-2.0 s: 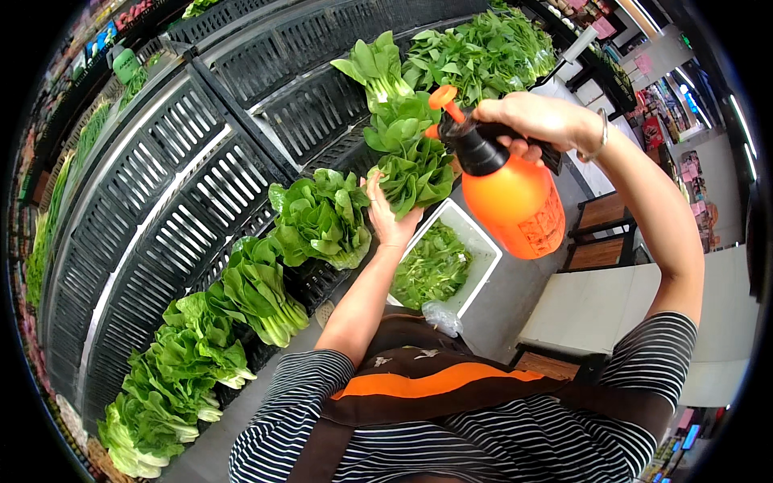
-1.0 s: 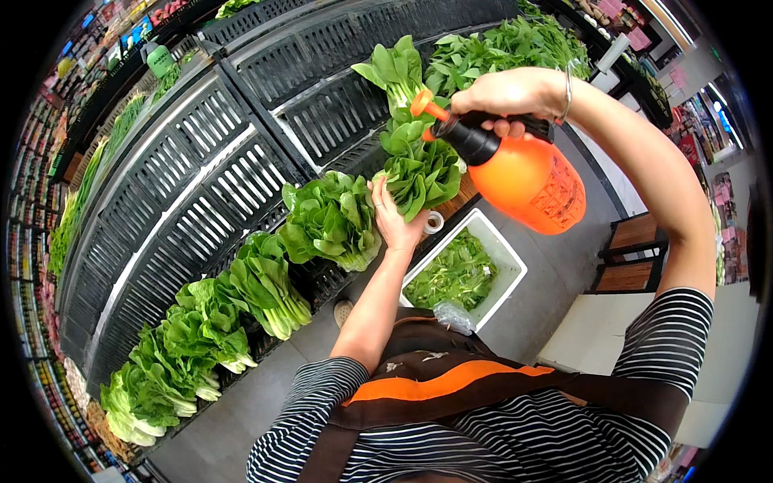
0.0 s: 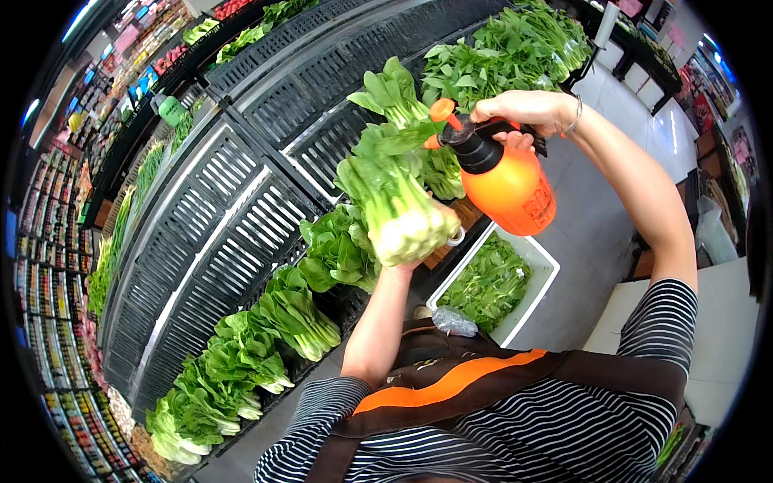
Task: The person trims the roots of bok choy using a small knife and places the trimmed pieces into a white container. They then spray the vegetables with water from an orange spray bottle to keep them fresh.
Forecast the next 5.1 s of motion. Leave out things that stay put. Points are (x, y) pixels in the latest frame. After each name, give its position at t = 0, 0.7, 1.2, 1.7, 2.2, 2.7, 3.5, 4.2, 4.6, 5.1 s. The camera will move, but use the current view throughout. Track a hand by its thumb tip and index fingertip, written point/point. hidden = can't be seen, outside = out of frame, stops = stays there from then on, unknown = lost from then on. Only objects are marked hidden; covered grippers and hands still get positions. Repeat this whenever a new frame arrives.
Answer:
orange spray bottle: (501, 181) (504, 200) (517, 176) (500, 139) (516, 147) (522, 189) (546, 178) (556, 218) (560, 226) (574, 194)
bunch of bok choy: (394, 205) (372, 192) (398, 177) (387, 192) (389, 200) stops
bunch of bok choy: (432, 163) (432, 163) (432, 163) (432, 163) (432, 163) (431, 151) (434, 166) (425, 193) (450, 158) (445, 139)
left hand: (384, 214)/(417, 196) (382, 194)/(384, 190) (392, 199)/(412, 178) (414, 203)/(400, 206) (447, 228)/(401, 228) (468, 162)/(419, 193) (419, 197)/(464, 167) (408, 207)/(447, 180) (471, 199)/(426, 168) (473, 174)/(426, 162)
right hand: (476, 120)/(495, 135) (482, 140)/(500, 159) (490, 102)/(506, 117) (428, 91)/(449, 91) (476, 91)/(495, 100) (522, 120)/(539, 142) (547, 90)/(575, 120) (576, 126)/(608, 169) (537, 131)/(575, 162) (565, 102)/(587, 131)

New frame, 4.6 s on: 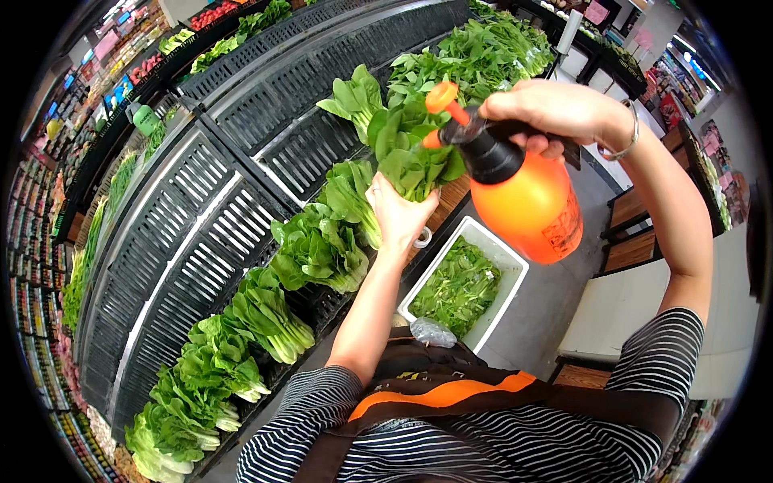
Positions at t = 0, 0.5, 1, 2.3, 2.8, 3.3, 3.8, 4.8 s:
orange spray bottle: (519, 196) (532, 173) (506, 175) (460, 153) (448, 132) (434, 152) (424, 171) (405, 162)
bunch of bok choy: (413, 151) (407, 137) (402, 143) (402, 153) stops
bunch of bok choy: (355, 101) (355, 101) (355, 101) (352, 99) (351, 85) (329, 119) (307, 123) (292, 127)
left hand: (435, 192)/(390, 166) (436, 170)/(391, 162) (429, 156)/(395, 170) (380, 108)/(347, 126) (359, 105)/(339, 74) (318, 129)/(310, 94) (303, 133)/(283, 102) (308, 162)/(299, 138)
right hand: (490, 111)/(527, 137) (518, 90)/(540, 114) (509, 111)/(524, 133) (487, 94)/(495, 122) (469, 71)/(487, 114) (433, 71)/(468, 114) (429, 86)/(458, 130) (409, 79)/(433, 111)

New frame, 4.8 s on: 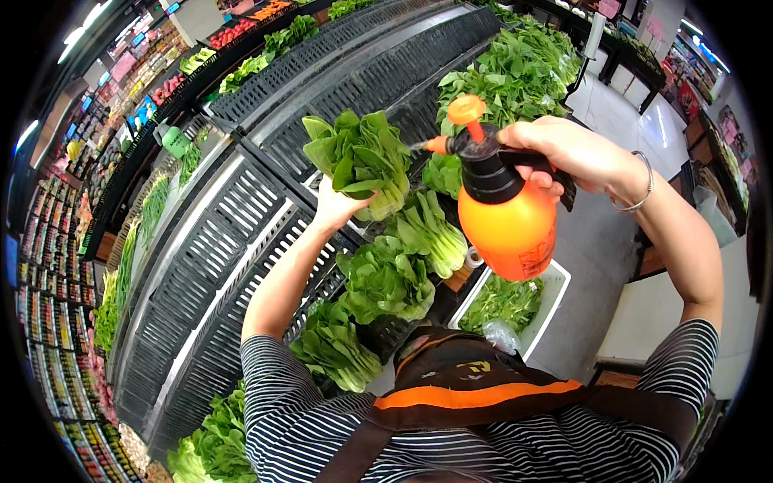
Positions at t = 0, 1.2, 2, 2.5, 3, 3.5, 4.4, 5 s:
orange spray bottle: (504, 211) (488, 182) (469, 184) (489, 207) (525, 236) (554, 347) (538, 464) outside
bunch of bok choy: (361, 159) (378, 150) (386, 156) stops
left hand: (375, 193)/(362, 167) (411, 158)/(376, 176) (358, 161)/(357, 153) (356, 153)/(354, 151) (350, 157)/(347, 154) (324, 114)/(322, 113) (568, 249)/(560, 244) (486, 314)/(471, 323)
right hand: (505, 125)/(528, 160) (497, 116)/(508, 139) (486, 115)/(492, 140) (516, 146)/(519, 174) (566, 196)/(562, 227) (574, 313)/(561, 337) (563, 454)/(539, 456) outside

